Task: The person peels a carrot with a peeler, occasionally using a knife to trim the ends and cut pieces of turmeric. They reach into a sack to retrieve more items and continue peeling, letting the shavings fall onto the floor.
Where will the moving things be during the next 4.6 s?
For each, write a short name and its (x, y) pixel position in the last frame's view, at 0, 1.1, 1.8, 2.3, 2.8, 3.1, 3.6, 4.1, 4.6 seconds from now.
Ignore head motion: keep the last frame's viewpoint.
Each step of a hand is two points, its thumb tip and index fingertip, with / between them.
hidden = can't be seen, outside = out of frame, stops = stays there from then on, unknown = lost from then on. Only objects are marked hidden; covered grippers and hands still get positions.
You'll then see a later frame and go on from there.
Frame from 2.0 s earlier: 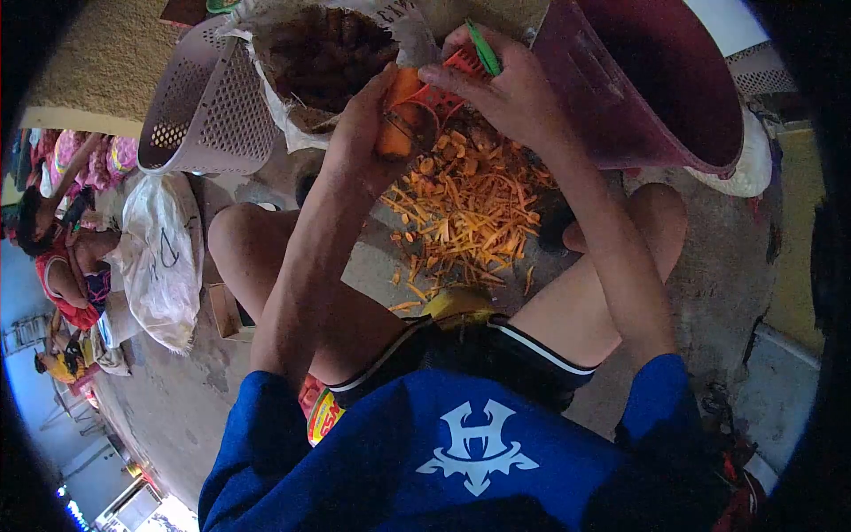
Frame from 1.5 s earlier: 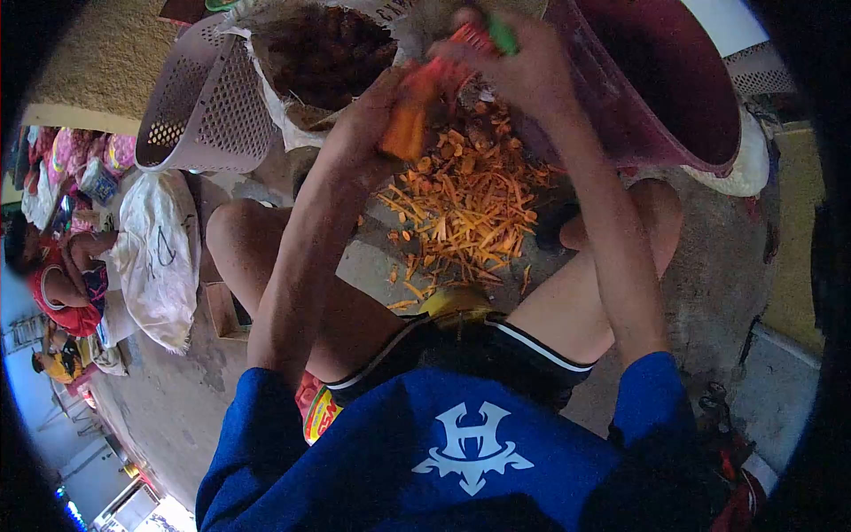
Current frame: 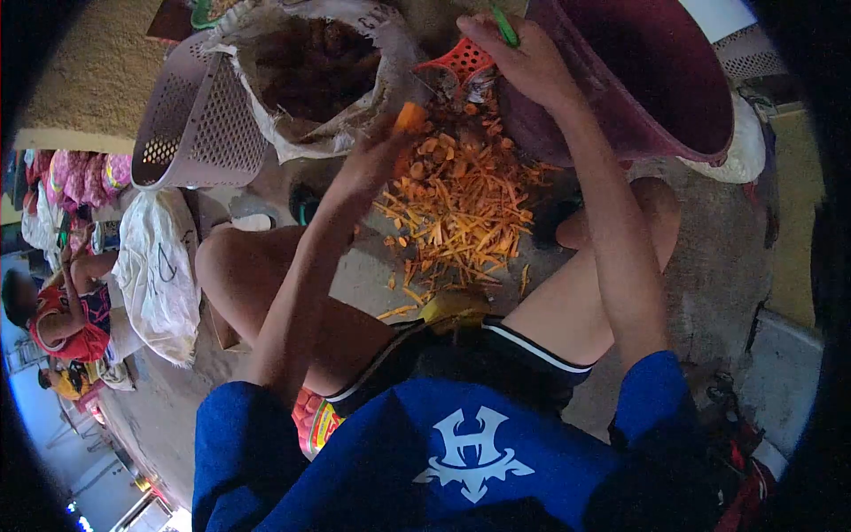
peeled carrot: (407, 130) (379, 88) (558, 38) hidden hidden hidden hidden hidden hidden
thick stubby carrot: hidden hidden hidden hidden hidden hidden (265, 57) (386, 48) (405, 81)
orange plastic peeler: (459, 61) (434, 140) (486, 171) (501, 145) (489, 140) (490, 137) (496, 138) (471, 111) (475, 107)
green-handled knife: (500, 19) (427, 94) (464, 121) (483, 100) (480, 105) (482, 103) (485, 97) (480, 59) (479, 64)
left hand: (416, 127)/(414, 115) (403, 97)/(381, 77) (541, 68)/(548, 34) (285, 106)/(280, 91) (283, 92)/(283, 78) (276, 92)/(277, 82) (267, 71)/(262, 60) (388, 59)/(381, 53) (420, 97)/(384, 65)
right hand: (466, 20)/(474, 19) (431, 113)/(426, 92) (472, 145)/(484, 123) (489, 118)/(505, 106) (485, 112)/(497, 100) (490, 110)/(504, 96) (495, 109)/(508, 96) (471, 85)/(478, 65) (474, 78)/(475, 67)

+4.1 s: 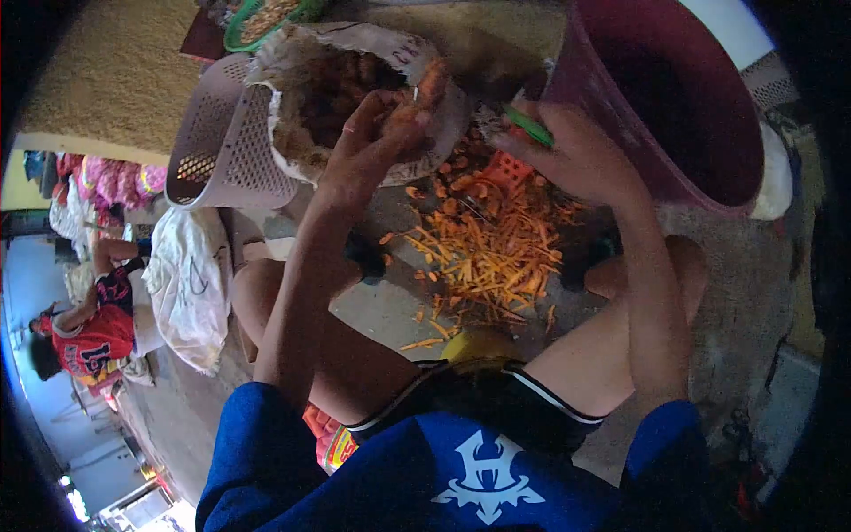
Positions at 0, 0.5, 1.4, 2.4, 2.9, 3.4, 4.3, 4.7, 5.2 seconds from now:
thick stubby carrot: (418, 104) (435, 151) (414, 141) (414, 156) (400, 140) (389, 147) (376, 181) (414, 150) (435, 168)
orange plastic peeler: (503, 173) (508, 160) (473, 182) (477, 171) (469, 195) (503, 152) (523, 158) (523, 116) (489, 147)
green-handled knife: (513, 117) (512, 114) (481, 136) (478, 119) (471, 148) (508, 94) (534, 99) (587, 67) (557, 97)
left hand: (420, 118)/(413, 107) (450, 169)/(414, 132) (449, 157)/(410, 125) (441, 177)/(402, 135) (431, 157)/(386, 127) (421, 165)/(370, 135) (404, 224)/(359, 152) (389, 120)/(407, 108) (464, 219)/(441, 127)
right hand: (503, 148)/(511, 121) (507, 131)/(509, 117) (484, 158)/(476, 121) (484, 147)/(490, 129) (473, 165)/(473, 135) (503, 123)/(515, 112) (518, 122)/(541, 115) (522, 91)/(541, 88) (475, 131)/(490, 104)

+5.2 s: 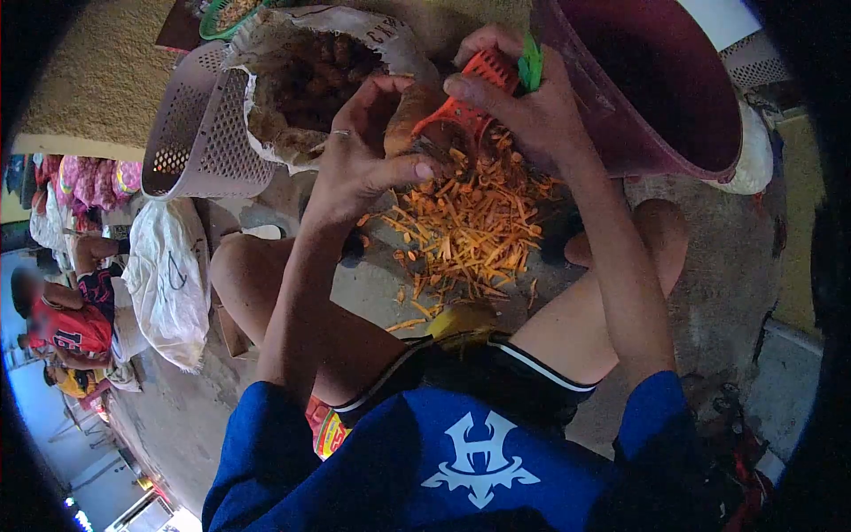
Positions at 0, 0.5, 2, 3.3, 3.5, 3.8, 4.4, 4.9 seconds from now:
thick stubby carrot: (412, 122) (430, 136) (412, 155) (408, 144) (407, 132) (410, 142) (398, 112) (430, 123)
orange plastic peeler: (465, 102) (463, 98) (479, 54) (462, 82) (481, 63) (493, 40) (459, 82) (459, 88)
green-handled knife: (531, 53) (527, 39) (542, 31) (532, 38) (554, 29) (568, 20) (538, 32) (507, 36)
left hand: (443, 168)/(417, 86) (448, 183)/(424, 95) (416, 217)/(412, 98) (411, 208)/(410, 97) (408, 208)/(415, 86) (411, 204)/(417, 93) (410, 150)/(395, 80) (443, 165)/(418, 85)
right hand: (451, 86)/(465, 63) (446, 83)/(464, 53) (459, 37)/(488, 4) (446, 73)/(467, 35) (460, 55)/(480, 27) (476, 31)/(498, 16) (453, 70)/(470, 37) (448, 83)/(459, 52)

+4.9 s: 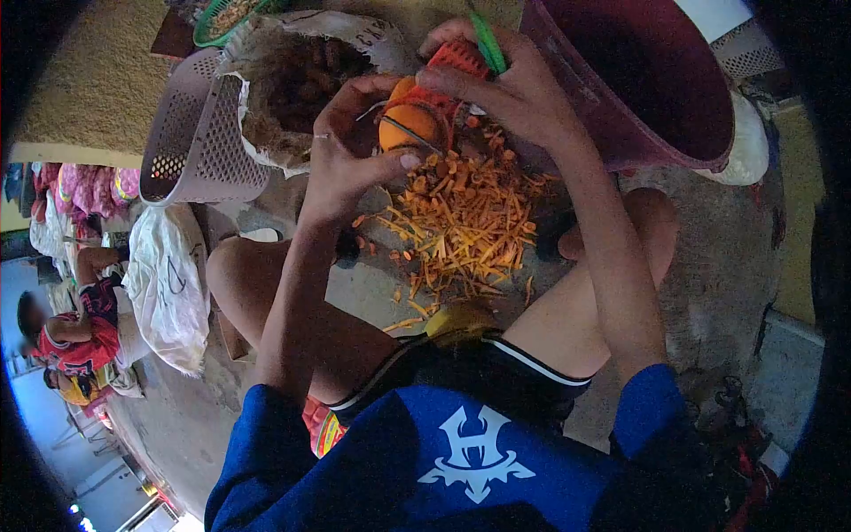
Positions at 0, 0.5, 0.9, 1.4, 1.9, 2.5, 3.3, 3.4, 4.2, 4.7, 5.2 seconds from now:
thick stubby carrot: (410, 121) (394, 153) (406, 141) (407, 132) (397, 131) (388, 136) (382, 155) (384, 135) (378, 149) (398, 132) (400, 136)
orange plastic peeler: (437, 86) (468, 47) (467, 51) (441, 91) (475, 41) (454, 54) (469, 40) (451, 68) (474, 38) (431, 83) (437, 95)
green-handled knife: (483, 33) (529, 19) (525, 19) (517, 39) (537, 8) (512, 14) (537, 12) (529, 21) (539, 10) (499, 31) (505, 43)
left hand: (423, 161)/(398, 86) (398, 191)/(399, 97) (410, 199)/(405, 92) (416, 174)/(404, 88) (411, 161)/(380, 82) (385, 167)/(395, 88) (382, 204)/(396, 95) (382, 192)/(396, 89) (371, 193)/(392, 90) (401, 178)/(399, 89) (397, 180)/(395, 87)
right hand: (426, 82)/(437, 52) (452, 40)/(480, 13) (450, 50)/(468, 32) (424, 85)/(440, 42) (464, 27)/(486, 6) (416, 56)/(430, 27) (453, 36)/(485, 2) (445, 40)/outside (465, 30)/(480, 3) (410, 87)/(430, 52) (419, 81)/(440, 44)

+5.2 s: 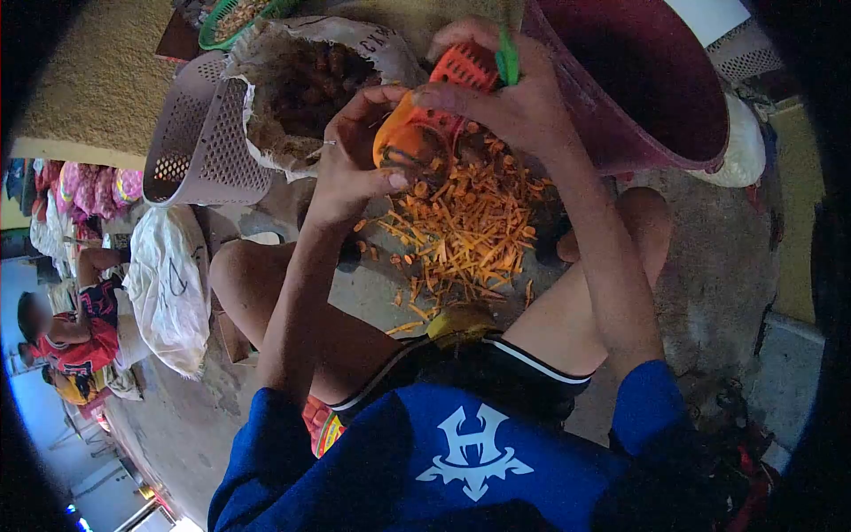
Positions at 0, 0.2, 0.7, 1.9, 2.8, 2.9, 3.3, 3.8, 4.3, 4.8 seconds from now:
thick stubby carrot: (407, 137) (399, 149) (400, 135) (404, 151) (377, 94) (380, 96) (380, 94) (329, 109) (389, 122) (389, 122)
orange plastic peeler: (443, 98) (475, 49) (450, 89) (455, 93) (436, 140) (433, 145) (426, 154) (481, 141) (453, 161) (442, 171)
green-handled knife: (507, 51) (541, 22) (523, 42) (524, 39) (428, 92) (426, 93) (422, 96) (483, 83) (441, 110) (426, 123)
left hand: (405, 178)/(401, 91) (401, 197)/(412, 97) (385, 180)/(403, 90) (403, 197)/(386, 81) (359, 108)/(365, 80) (366, 109)/(368, 81) (368, 110)/(363, 80) (323, 136)/(321, 88) (418, 127)/(408, 117) (422, 138)/(403, 107)
right hand: (426, 85)/(445, 51) (457, 28)/(487, 14) (444, 59)/(461, 30) (449, 63)/(472, 38) (436, 127)/(425, 89) (433, 125)/(424, 88) (423, 128)/(417, 91) (473, 114)/(490, 105) (453, 139)/(442, 100) (443, 144)/(435, 110)

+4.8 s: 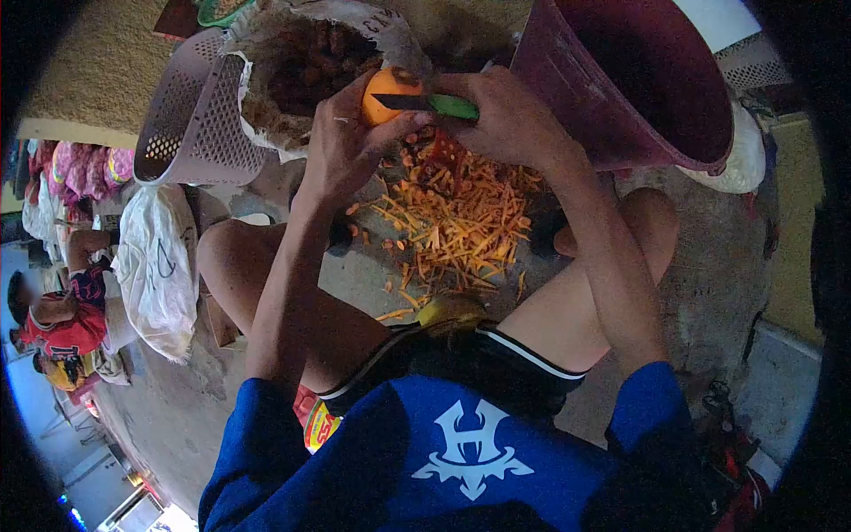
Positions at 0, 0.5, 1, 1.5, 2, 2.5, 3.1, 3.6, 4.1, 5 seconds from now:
thick stubby carrot: (392, 97) (401, 137) (602, 27) hidden hidden hidden hidden hidden hidden hidden
slender dirty carrot: hidden hidden hidden hidden hidden hidden (316, 61) (393, 73) (400, 95) (402, 101)
orange plastic peeler: (443, 153) (503, 150) (498, 158) (520, 154) (517, 158) (531, 156) (515, 149) (456, 124) (463, 107) (457, 133)
green-handled knife: (429, 102) (487, 94) (474, 110) (514, 113) (507, 118) (512, 107) (491, 102) (441, 95) (461, 65) (438, 93)
left hand: (427, 115)/(407, 83) (425, 162)/(417, 130) (515, 10)/outside (289, 86)/(287, 79) (276, 107)/(289, 86) (302, 129)/(300, 107) (297, 103)/(292, 94) (382, 115)/(371, 102) (389, 129)/(377, 121) (391, 134)/(375, 125)
right hand: (446, 125)/(439, 90) (495, 126)/(511, 107) (494, 144)/(501, 115) (525, 128)/(526, 102) (521, 135)/(521, 109) (528, 136)/(532, 107) (512, 131)/(515, 101) (469, 114)/(468, 77) (479, 85)/(483, 63) (469, 112)/(471, 95)

